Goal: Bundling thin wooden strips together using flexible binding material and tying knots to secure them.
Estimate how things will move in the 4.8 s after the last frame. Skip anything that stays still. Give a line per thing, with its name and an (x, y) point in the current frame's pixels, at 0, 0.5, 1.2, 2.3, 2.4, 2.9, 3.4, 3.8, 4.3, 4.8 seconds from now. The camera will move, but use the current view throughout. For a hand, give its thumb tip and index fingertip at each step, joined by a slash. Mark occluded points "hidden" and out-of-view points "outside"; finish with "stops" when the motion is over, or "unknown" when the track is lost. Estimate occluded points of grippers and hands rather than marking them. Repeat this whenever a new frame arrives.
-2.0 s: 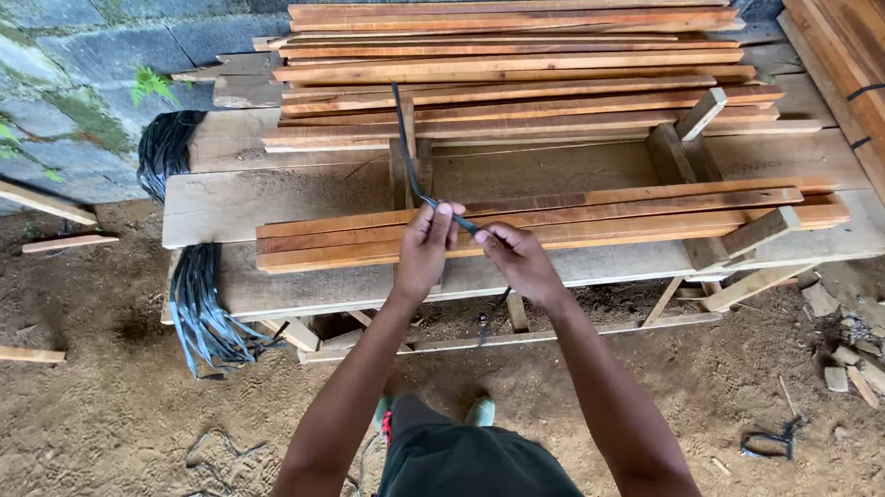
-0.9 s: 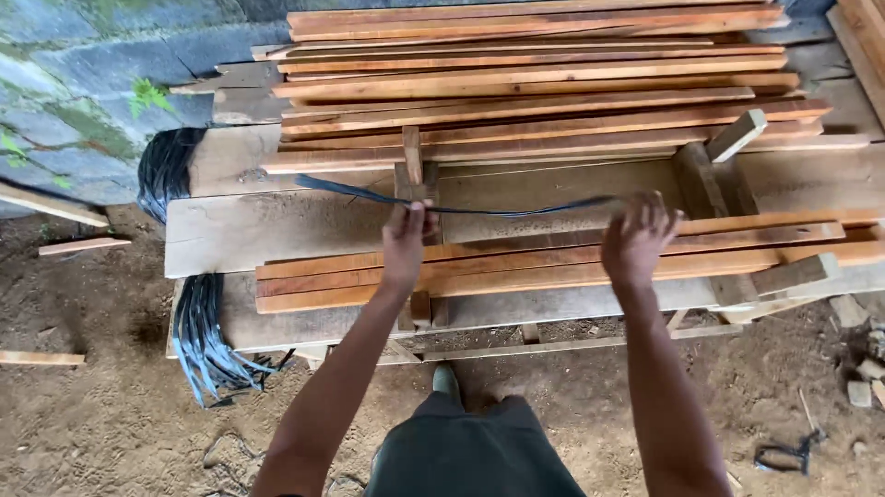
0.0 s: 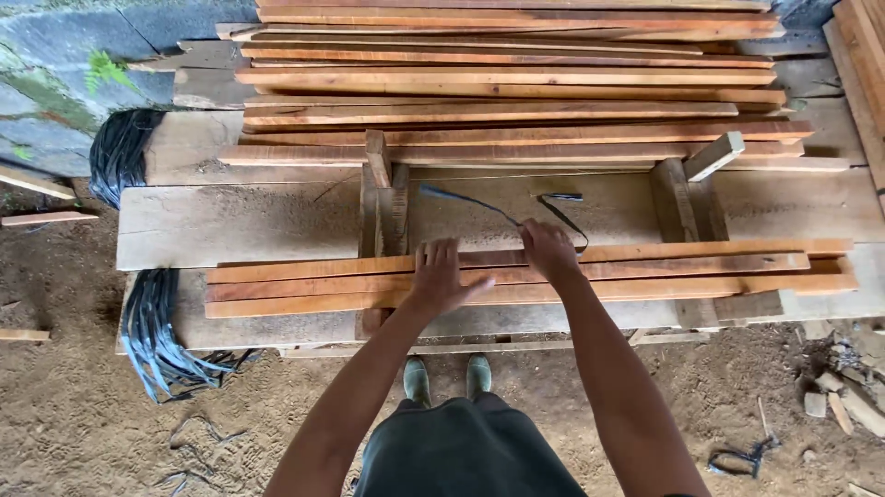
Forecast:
black plastic binding strip: (523, 226) (522, 233) (477, 234) (540, 213) (535, 207) (443, 313) (495, 279) (481, 310) (448, 272) (447, 257)
left hand: (491, 280)/(457, 246) (476, 309)/(462, 253) (478, 301)/(469, 250) (469, 312)/(465, 312) (460, 324)/(467, 307) (444, 341)/(457, 326) (453, 361)/(464, 348) (430, 377)/(444, 357) (437, 344)/(447, 332) (447, 211)/(456, 197)
right hand: (522, 233)/(525, 230) (524, 238)/(529, 245) (491, 238)/(485, 241) (484, 239)/(491, 243) (478, 235)/(490, 241) (470, 235)/(480, 238) (500, 319)/(493, 289) (489, 342)/(473, 332) (459, 273)/(459, 263) (454, 236)/(458, 240)

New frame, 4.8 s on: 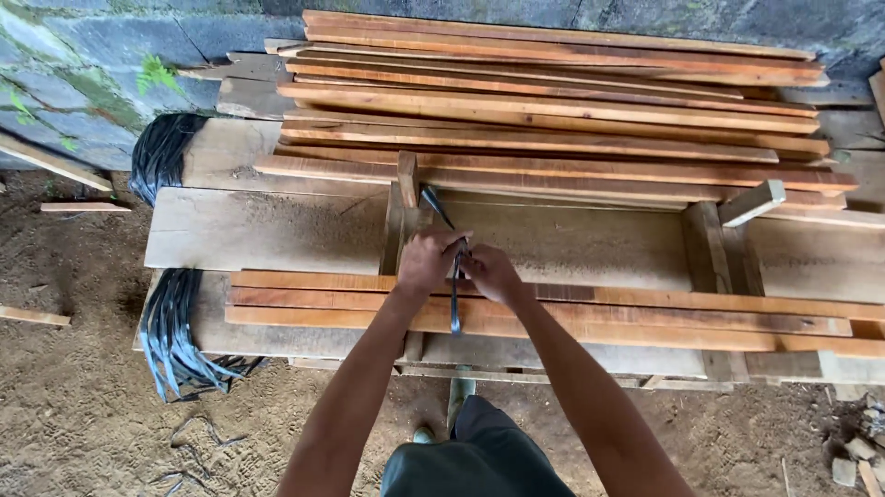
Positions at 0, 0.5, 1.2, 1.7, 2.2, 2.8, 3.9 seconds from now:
black plastic binding strip: (455, 283) (452, 273) (453, 287) (447, 302) (449, 293) (456, 292) (459, 284)
left hand: (459, 239)/(469, 225) (455, 236)/(466, 218) (473, 247)/(468, 241) (470, 254)/(470, 248) (465, 262)/(463, 258) (457, 239)/(454, 268) (454, 236)/(453, 232)
right hand: (464, 262)/(468, 266) (466, 247)/(456, 239) (477, 254)/(471, 240) (478, 258)/(474, 246) (489, 238)/(485, 236) (477, 252)/(476, 256) (490, 230)/(482, 228)

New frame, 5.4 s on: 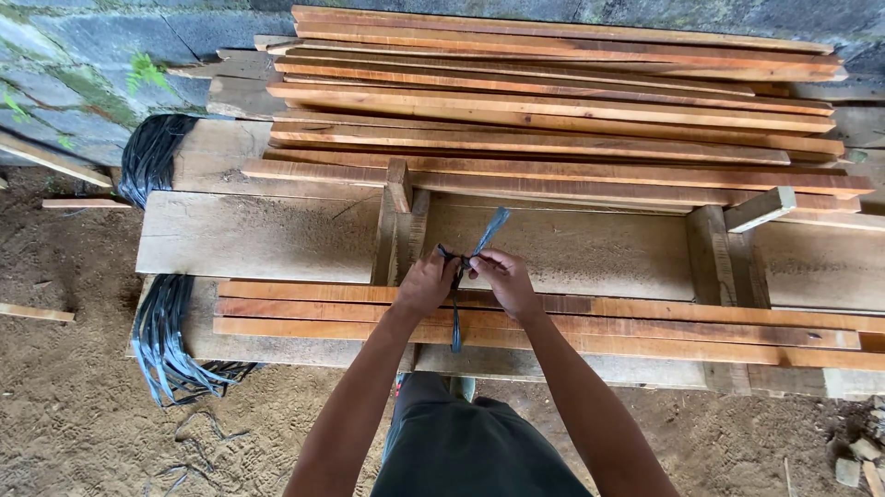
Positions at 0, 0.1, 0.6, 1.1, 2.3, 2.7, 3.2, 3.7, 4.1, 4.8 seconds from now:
black plastic binding strip: (456, 304) (454, 303) (465, 301) (457, 308) (421, 318) (426, 309) (424, 311) (418, 316) (438, 294) (432, 302)
left hand: (457, 260)/(453, 257) (456, 259)/(451, 257) (456, 261)/(450, 256) (462, 266)/(464, 258) (442, 266)/(435, 272) (427, 274)/(424, 276) (423, 294)/(415, 300) (408, 287)/(403, 292) (421, 272)/(410, 285) (425, 263)/(427, 268)
right hand: (471, 260)/(467, 260) (470, 262)/(468, 260) (483, 247)/(480, 259) (465, 270)/(468, 268) (450, 284)/(456, 284) (450, 259)/(454, 257) (447, 261)/(452, 264) (420, 276)/(418, 267) (452, 238)/(456, 239) (445, 244)/(434, 251)

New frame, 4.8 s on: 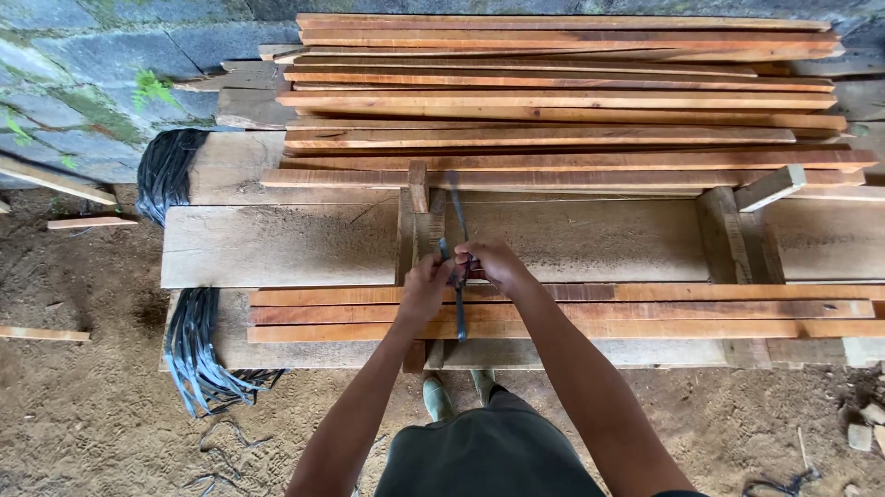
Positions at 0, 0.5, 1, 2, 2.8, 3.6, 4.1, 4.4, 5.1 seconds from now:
black plastic binding strip: (460, 298) (464, 302) (460, 301) (458, 316) (457, 307) (454, 318) stops
left hand: (452, 260)/(453, 265) (451, 269)/(461, 281) (442, 285)/(453, 298) (442, 278)/(449, 289) (435, 285)/(444, 300) (436, 297)/(440, 313) (429, 288)/(440, 306) (431, 284)/(438, 298) (437, 287)/(445, 301)
right hand: (469, 241)/(458, 248) (477, 230)/(482, 241) (462, 234)/(460, 249) (457, 248)/(457, 257) (453, 253)/(457, 262) (451, 237)/(451, 251) (455, 260)/(456, 269) (450, 253)/(460, 262) (453, 234)/(451, 250)

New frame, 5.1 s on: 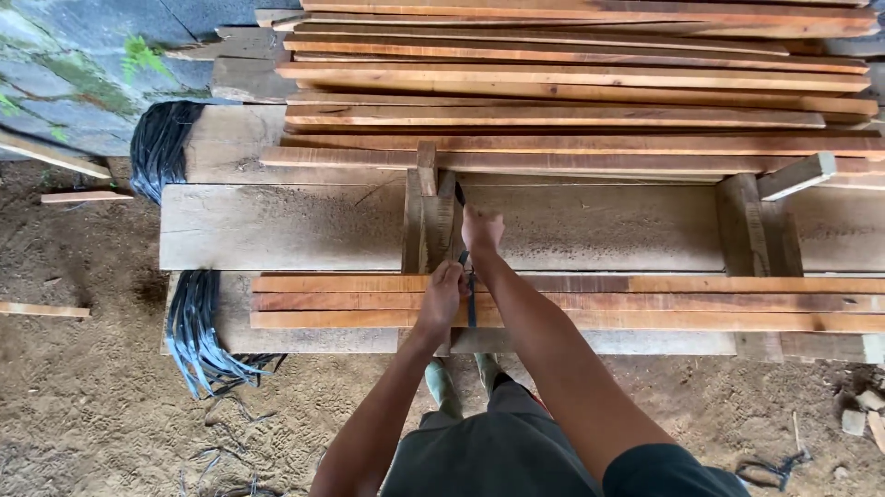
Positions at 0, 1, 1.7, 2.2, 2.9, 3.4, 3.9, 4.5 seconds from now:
left hand: (456, 264)/(464, 279) (452, 245)/(458, 259) (453, 255)/(458, 266) (449, 253)/(460, 268) (454, 243)/(457, 255) (445, 232)/(448, 243) (468, 266)/(457, 274) (469, 250)/(465, 277)
right hand: (469, 212)/(467, 228) (460, 210)/(470, 220) (466, 209)/(467, 227) (464, 231)/(469, 246) (510, 245)/(508, 256) (478, 291)/(464, 275) (475, 295)/(466, 277) (483, 295)/(485, 289)

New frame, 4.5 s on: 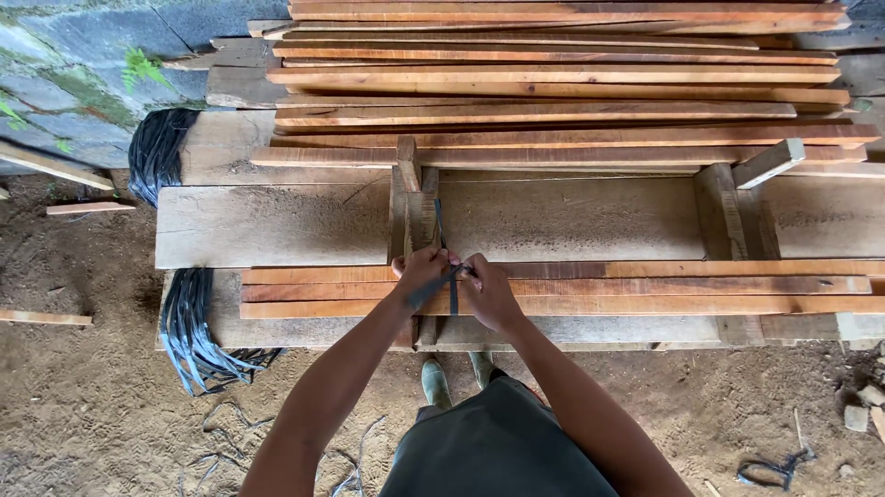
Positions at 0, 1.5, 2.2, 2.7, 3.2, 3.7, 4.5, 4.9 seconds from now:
left hand: (449, 241)/(446, 268) (456, 259)/(451, 258) (453, 259)/(446, 257) (446, 268)/(440, 262) (446, 263)/(434, 253) (443, 260)/(432, 236) (449, 264)/(442, 259) (445, 262)/(437, 263)
right hand: (462, 283)/(464, 277) (453, 244)/(468, 227) (455, 262)/(451, 254) (457, 267)/(454, 257) (454, 265)/(455, 259) (457, 262)/(458, 265) (451, 255)/(448, 257) (450, 252)/(452, 258)

